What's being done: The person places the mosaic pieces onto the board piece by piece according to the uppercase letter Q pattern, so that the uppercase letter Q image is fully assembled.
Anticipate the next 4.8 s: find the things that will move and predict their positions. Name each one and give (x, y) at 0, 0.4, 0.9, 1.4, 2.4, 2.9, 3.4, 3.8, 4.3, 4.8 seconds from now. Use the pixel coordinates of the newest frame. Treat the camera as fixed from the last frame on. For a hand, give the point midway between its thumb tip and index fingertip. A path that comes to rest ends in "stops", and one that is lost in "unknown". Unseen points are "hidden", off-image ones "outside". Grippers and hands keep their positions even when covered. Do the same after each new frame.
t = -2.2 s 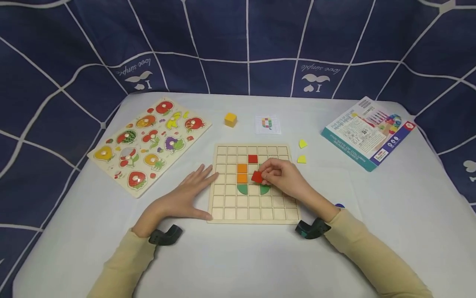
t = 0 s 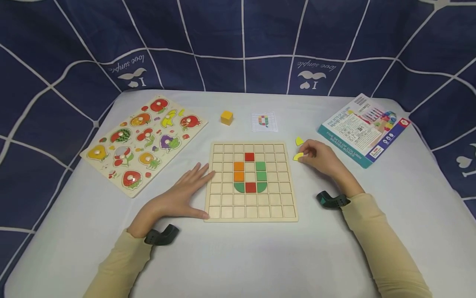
yellow quarter-circle mosaic tile: (298, 156) (296, 156) (252, 150) (239, 157) stops
yellow quarter-circle mosaic tile: (299, 141) (299, 141) (299, 141) (299, 141) (300, 140) (300, 141) (292, 139) (284, 143) (270, 148) (262, 155)
right hand: (300, 157) (298, 153) (253, 146) (238, 153) (298, 140) (297, 140) (289, 141) (276, 146) (269, 146) (260, 150)

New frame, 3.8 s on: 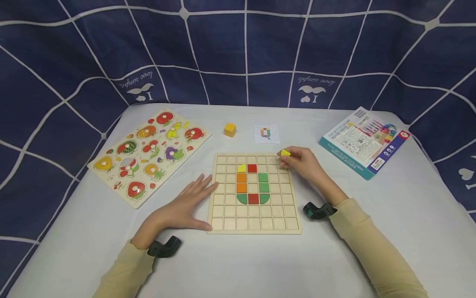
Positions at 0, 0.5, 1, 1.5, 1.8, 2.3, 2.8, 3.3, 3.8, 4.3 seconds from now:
yellow quarter-circle mosaic tile: (286, 153) (273, 157) (265, 164) stops
blue semicircle mosaic tile: hidden hidden hidden hidden hidden hidden (340, 214) (340, 213) (341, 217) (320, 195)
right hand: (278, 156) (271, 156) (262, 160) (257, 163) (258, 168) (260, 165) (342, 161) (341, 217) (342, 221) (322, 201)

